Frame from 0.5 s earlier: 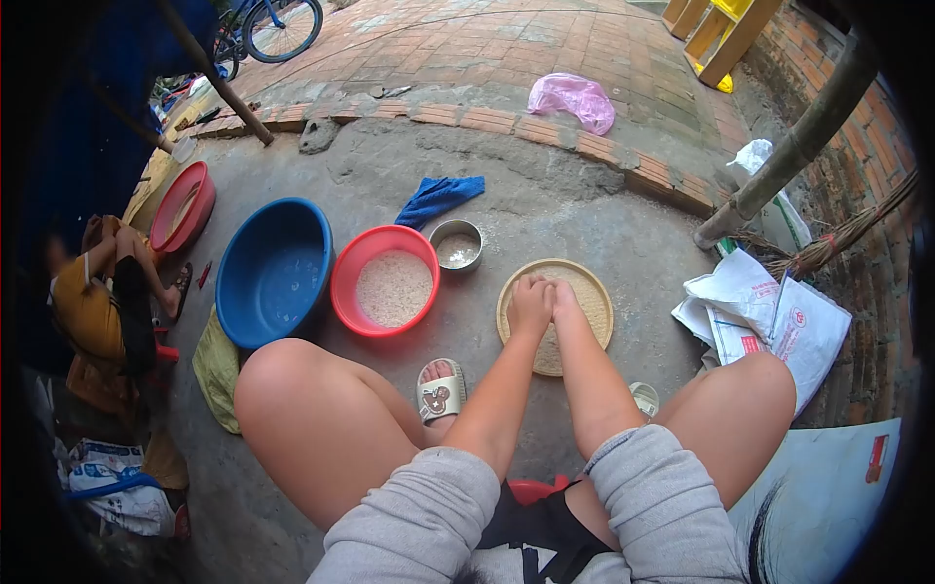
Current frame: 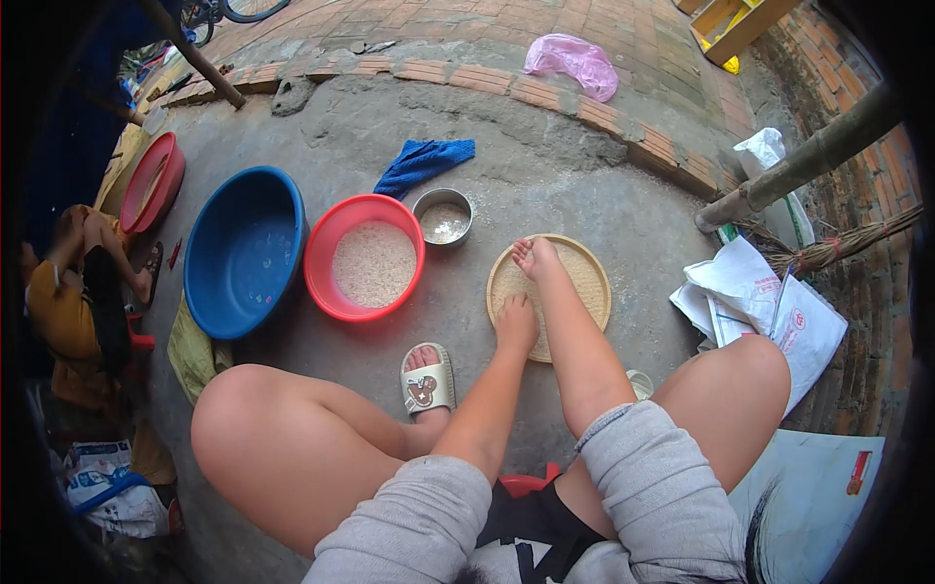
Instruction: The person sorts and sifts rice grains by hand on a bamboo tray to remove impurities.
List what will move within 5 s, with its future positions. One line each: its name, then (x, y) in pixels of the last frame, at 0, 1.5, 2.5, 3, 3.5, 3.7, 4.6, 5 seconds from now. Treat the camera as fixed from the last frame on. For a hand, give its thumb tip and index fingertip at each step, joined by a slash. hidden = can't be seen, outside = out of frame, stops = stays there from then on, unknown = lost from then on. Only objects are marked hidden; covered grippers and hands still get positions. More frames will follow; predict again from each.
small handful of rice grains and husks: hidden (513, 264) (520, 293) (515, 283) (517, 289) (531, 276) (507, 285) (508, 288)
left hand: (532, 310)/(529, 302) (498, 247)/(511, 242) (517, 276)/(529, 272) (509, 266)/(518, 261) (517, 269)/(526, 267) (529, 259)/(540, 256) (503, 268)/(513, 267) (503, 273)/(514, 275)
right hand: (528, 241)/(517, 239) (529, 252)/(533, 250) (555, 311)/(567, 305) (536, 272)/(537, 264) (552, 287)/(555, 287) (555, 266)/(559, 259) (545, 267)/(556, 254) (528, 266)/(534, 249)

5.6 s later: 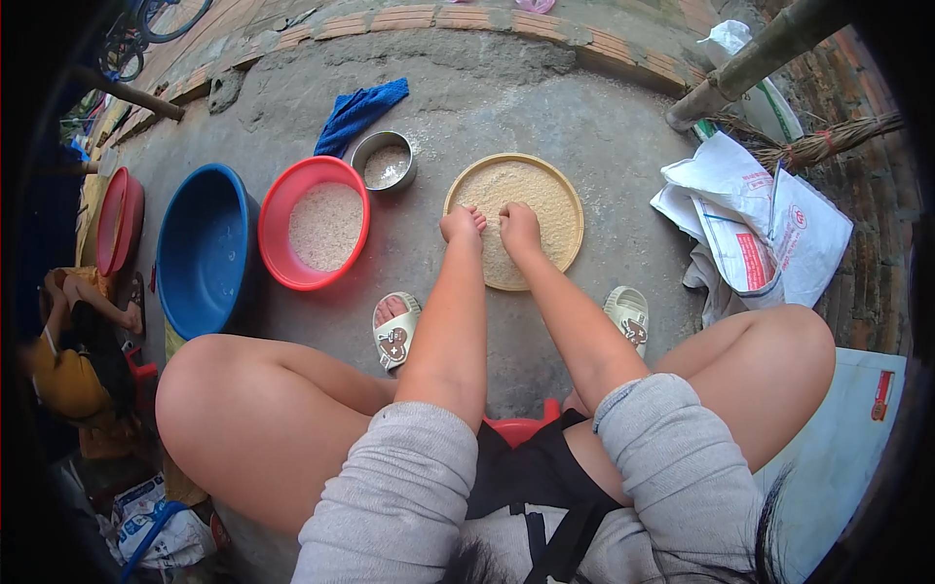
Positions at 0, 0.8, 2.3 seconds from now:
small handful of rice grains and husks: (469, 222) (400, 158) hidden
left hand: (460, 209)/(472, 207) (386, 149)/(393, 144) (471, 212)/(482, 210)
right hand: (504, 220)/(502, 217) (535, 196)/(537, 183) (512, 229)/(514, 228)

